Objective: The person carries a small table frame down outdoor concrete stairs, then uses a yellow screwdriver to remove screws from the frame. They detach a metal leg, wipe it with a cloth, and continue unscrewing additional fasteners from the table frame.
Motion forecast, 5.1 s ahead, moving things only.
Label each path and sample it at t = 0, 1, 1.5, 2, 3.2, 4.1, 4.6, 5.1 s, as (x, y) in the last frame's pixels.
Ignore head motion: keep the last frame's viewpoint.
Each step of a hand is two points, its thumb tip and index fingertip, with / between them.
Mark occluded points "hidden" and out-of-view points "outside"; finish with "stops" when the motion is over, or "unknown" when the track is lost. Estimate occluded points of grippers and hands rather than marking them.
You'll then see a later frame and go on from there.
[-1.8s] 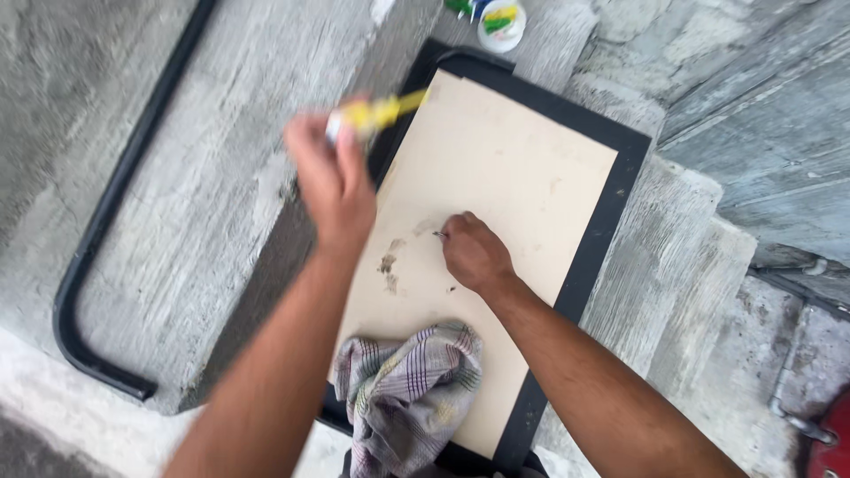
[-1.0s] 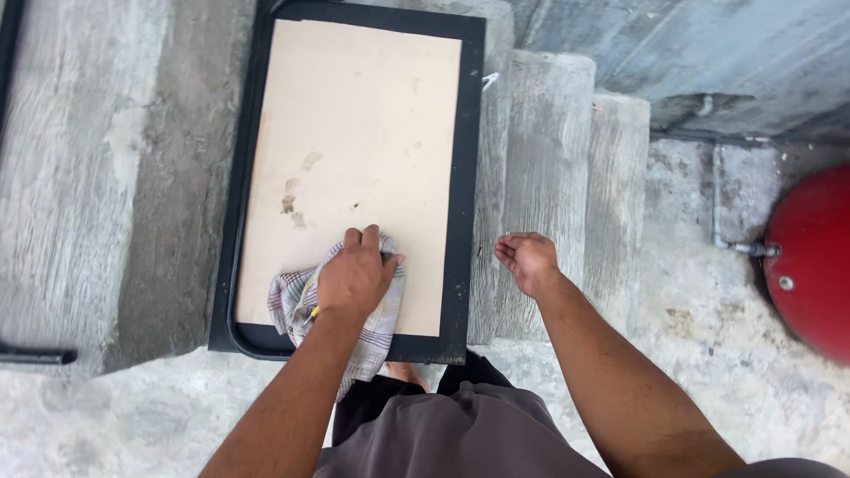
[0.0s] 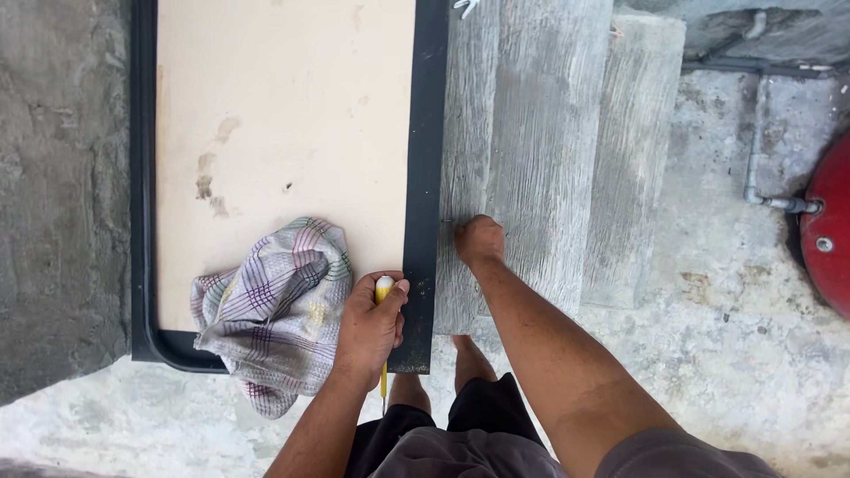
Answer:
yellow screwdriver: (384, 332) outside hidden hidden outside outside stops
plaid cloth: (276, 312) (276, 312) (276, 312) (276, 312) (276, 312) (276, 312) (282, 315) (186, 171)
black U-shaped metal leg: (143, 153) (143, 153) (143, 153) (143, 153) (121, 130) outside outside (205, 1)
bunch of small screws: (478, 238) (464, 205) (112, 194) outside stops
left hand: (406, 285)/(406, 283) (254, 326)/(261, 314) outside outside (139, 278)/(127, 264) outside outside (127, 312)/(124, 262)
right hand: (459, 229)/(473, 234) (458, 193)/(463, 192) (82, 193)/(76, 179) outside (238, 304)/(266, 269) (174, 221)/(212, 187) (266, 300)/(289, 283) (76, 217)/(113, 149)

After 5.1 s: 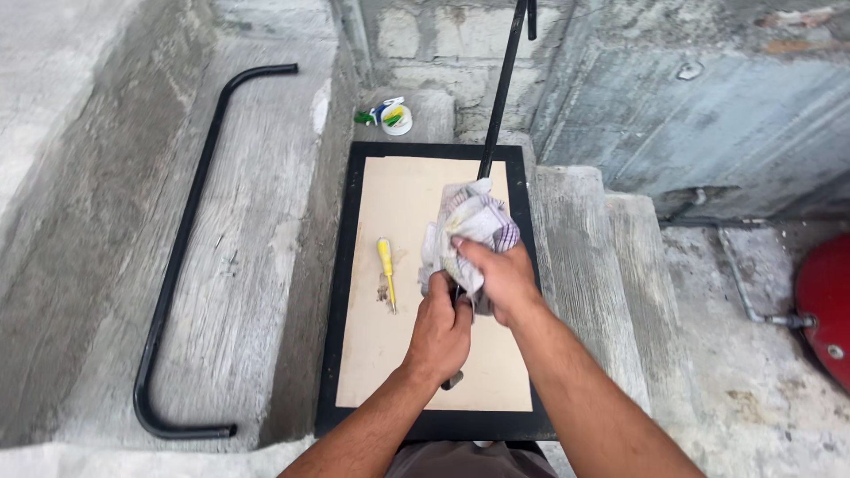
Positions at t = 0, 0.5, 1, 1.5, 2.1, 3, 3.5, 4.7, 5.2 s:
yellow screwdriver: (388, 270) (388, 270) (452, 303) (405, 277) (394, 272) (394, 272) (394, 272) hidden hidden
plaid cloth: (469, 239) (480, 237) (545, 231) (495, 253) (484, 240) (548, 202) (662, 177) (599, 215) (483, 250)
black U-shaped metal leg: (483, 173) (504, 191) (558, 229) (506, 232) (495, 222) (538, 218) (595, 228) (465, 160) (465, 192)
left hand: (463, 297)/(456, 275) (469, 299)/(462, 282) (448, 314)/(445, 295) (407, 295)/(396, 290) (458, 280)/(455, 290) (474, 299)/(462, 310) (500, 304)/(481, 305) (454, 134)/(466, 115) (469, 163)/(478, 169)
right hand: (458, 244)/(462, 221) (481, 227)/(488, 208) (552, 224)/(550, 214) (493, 250)/(492, 238) (481, 240)/(485, 228) (552, 188)/(553, 176) (670, 170)/(688, 150) (565, 240)/(588, 203) (471, 244)/(475, 224)

